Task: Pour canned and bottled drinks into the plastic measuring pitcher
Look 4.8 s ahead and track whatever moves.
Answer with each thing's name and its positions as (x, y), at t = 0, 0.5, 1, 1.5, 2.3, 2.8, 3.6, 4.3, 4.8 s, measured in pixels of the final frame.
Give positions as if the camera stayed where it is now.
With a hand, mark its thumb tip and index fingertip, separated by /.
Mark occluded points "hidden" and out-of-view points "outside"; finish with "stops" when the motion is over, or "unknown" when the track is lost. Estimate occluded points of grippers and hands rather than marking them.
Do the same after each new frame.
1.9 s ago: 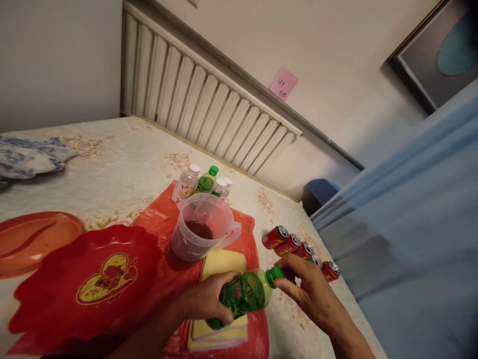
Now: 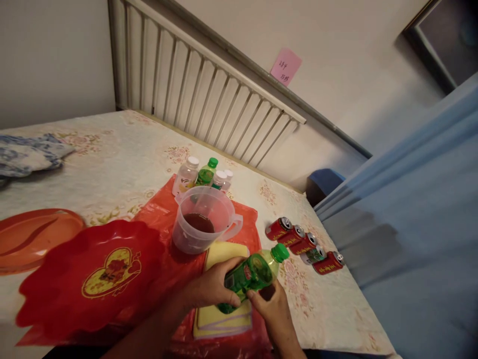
green tea bottle: (251, 276) (282, 264) (306, 262) (294, 243) (284, 235) stops
green bottle cap: (281, 252) (317, 248) (335, 255) (315, 232) (301, 222) stops
left hand: (238, 308)/(252, 264) (240, 291)/(248, 261) (237, 286)/(246, 265) (237, 286)/(247, 266) (235, 287)/(246, 267) (235, 289)/(244, 269) (233, 294)/(244, 271) stops
right hand: (249, 289)/(254, 274) (279, 273)/(284, 265) (301, 266)/(307, 264) (288, 244)/(295, 242) (274, 243)/(280, 240) (269, 244)/(274, 243) (271, 250)/(277, 249) (226, 185)/(223, 166) (220, 191)/(214, 184)

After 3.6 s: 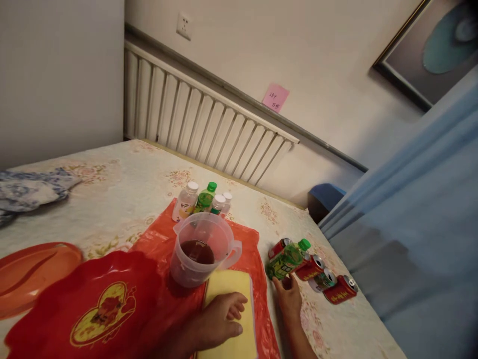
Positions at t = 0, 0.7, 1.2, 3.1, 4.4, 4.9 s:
clear bottle with red and white label and green neck band: (216, 207) (216, 207) (219, 212) (246, 323) (248, 349) (249, 347)
white bottle cap: (220, 198) (220, 198) hidden hidden (237, 299) (234, 301)
left hand: (236, 334)/(248, 305) (233, 333)/(244, 302) (236, 334)/(246, 304) (233, 358)/(244, 324) outside/(247, 343) outside/(245, 341)
right hand: (277, 277)/(284, 275) (225, 210)/(223, 191) (220, 216)/(215, 209) (277, 277)/(270, 283) (234, 291)/(235, 290) (248, 250)/(239, 249)

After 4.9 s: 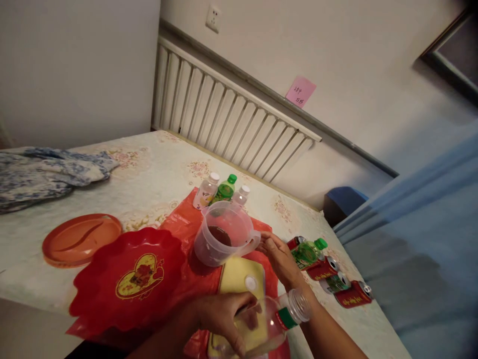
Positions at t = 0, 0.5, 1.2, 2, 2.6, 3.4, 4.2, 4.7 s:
clear bottle with red and white label and green neck band: (263, 324) (260, 324) (262, 326) (256, 309) (245, 272) (245, 273) (248, 276) (248, 277)
plastic measuring pitcher: (222, 234) (222, 233) (216, 229) (295, 211) (351, 279) (336, 299) stops
left hand: outside/(259, 319) outside/(256, 319) outside/(254, 321) (240, 347)/(252, 304) (229, 296)/(242, 267) stops
right hand: (267, 238)/(256, 237) (254, 232)/(253, 248) (249, 223)/(252, 237) (347, 202)/(351, 216) (408, 249)/(426, 283) (378, 264)/(392, 294) (371, 259)/(392, 287) (369, 259)/(389, 284)

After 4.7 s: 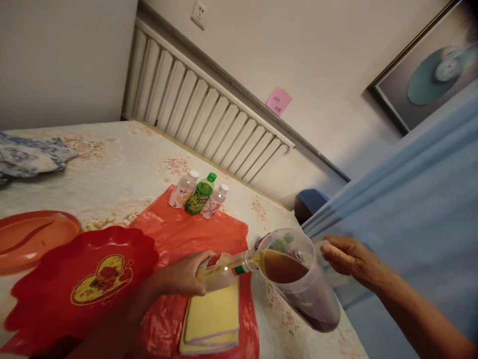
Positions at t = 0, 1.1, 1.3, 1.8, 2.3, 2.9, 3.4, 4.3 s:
clear bottle with red and white label and green neck band: (223, 271) (222, 273) (222, 272) (222, 272) (221, 271) (226, 290) (229, 302) (224, 278)
plastic measuring pitcher: (297, 277) (296, 277) (296, 278) (295, 278) (289, 280) (262, 229) (208, 211) (198, 216)
left hand: (202, 292)/(217, 262) (200, 292)/(216, 262) (199, 292)/(216, 261) (199, 293)/(216, 261) (202, 294)/(216, 263) (205, 325)/(221, 287) (206, 341)/(222, 298) (204, 308)/(218, 274)
right hand: (320, 245)/(333, 264) (317, 244)/(330, 263) (317, 244)/(330, 263) (315, 244)/(328, 263) (321, 247)/(331, 271) (299, 222)/(305, 234) (242, 210)/(243, 220) (236, 265)/(238, 260)

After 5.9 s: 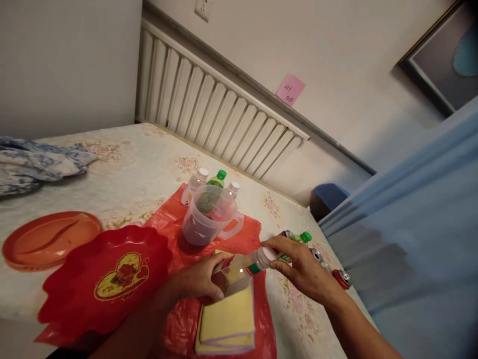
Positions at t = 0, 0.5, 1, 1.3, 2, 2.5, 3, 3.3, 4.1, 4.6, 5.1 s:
clear bottle with red and white label and green neck band: (238, 273) (240, 273) (241, 274) (241, 273) (243, 274) (243, 274) (242, 274) (242, 275) (254, 279) (286, 287) (316, 308)
white bottle cap: (268, 255) (269, 253) (270, 254) (270, 249) (275, 254) (271, 254) (270, 252) (270, 253) (284, 264) (330, 280) (355, 302)
left hand: (219, 298)/(235, 262) (220, 298)/(236, 261) (221, 298)/(237, 263) (222, 299)/(238, 262) (223, 300)/(239, 264) (223, 300)/(239, 264) (224, 300)/(239, 264) (224, 300)/(239, 264) (236, 301)/(250, 263) (236, 281)/(240, 263) (205, 286)/(206, 284)
right hand: (267, 262)/(261, 251) (268, 259)/(262, 244) (268, 258)/(265, 247) (272, 256)/(263, 241) (273, 258)/(267, 247) (269, 261)/(263, 246) (271, 257)/(265, 242) (272, 258)/(265, 242) (251, 291)/(257, 274) (292, 300)/(290, 277) (324, 316)/(322, 299)

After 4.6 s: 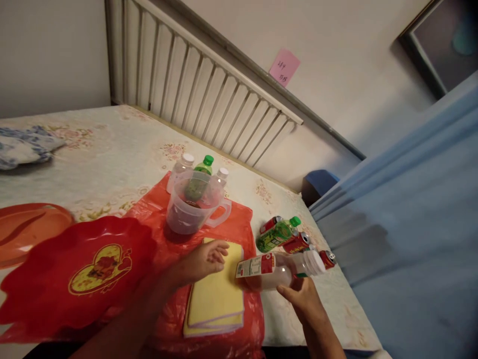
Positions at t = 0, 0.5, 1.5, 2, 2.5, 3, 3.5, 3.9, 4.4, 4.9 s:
clear bottle with red and white label and green neck band: (273, 270) (302, 287) (305, 266) (294, 258) (292, 254) (291, 253) (289, 245) (288, 242) stops
white bottle cap: (314, 262) (333, 278) (318, 250) (304, 241) (303, 239) (304, 237) (301, 230) (300, 227) stops
left hand: (222, 268)/(228, 250) (191, 274)/(193, 272) (187, 273)/(185, 276) (185, 271)/(183, 276) (185, 272)/(183, 275) (183, 273)/(183, 273) (184, 273)/(184, 275) (184, 273)/(184, 275) (184, 273)/(184, 274) (181, 272)/(181, 272)
right hand: (277, 282)/(277, 260) (308, 294)/(307, 278) (310, 272)/(307, 254) (285, 266)/(296, 263) (284, 263)/(290, 259) (283, 267)/(288, 261) (286, 261)/(287, 251) (285, 259)/(284, 249) stops

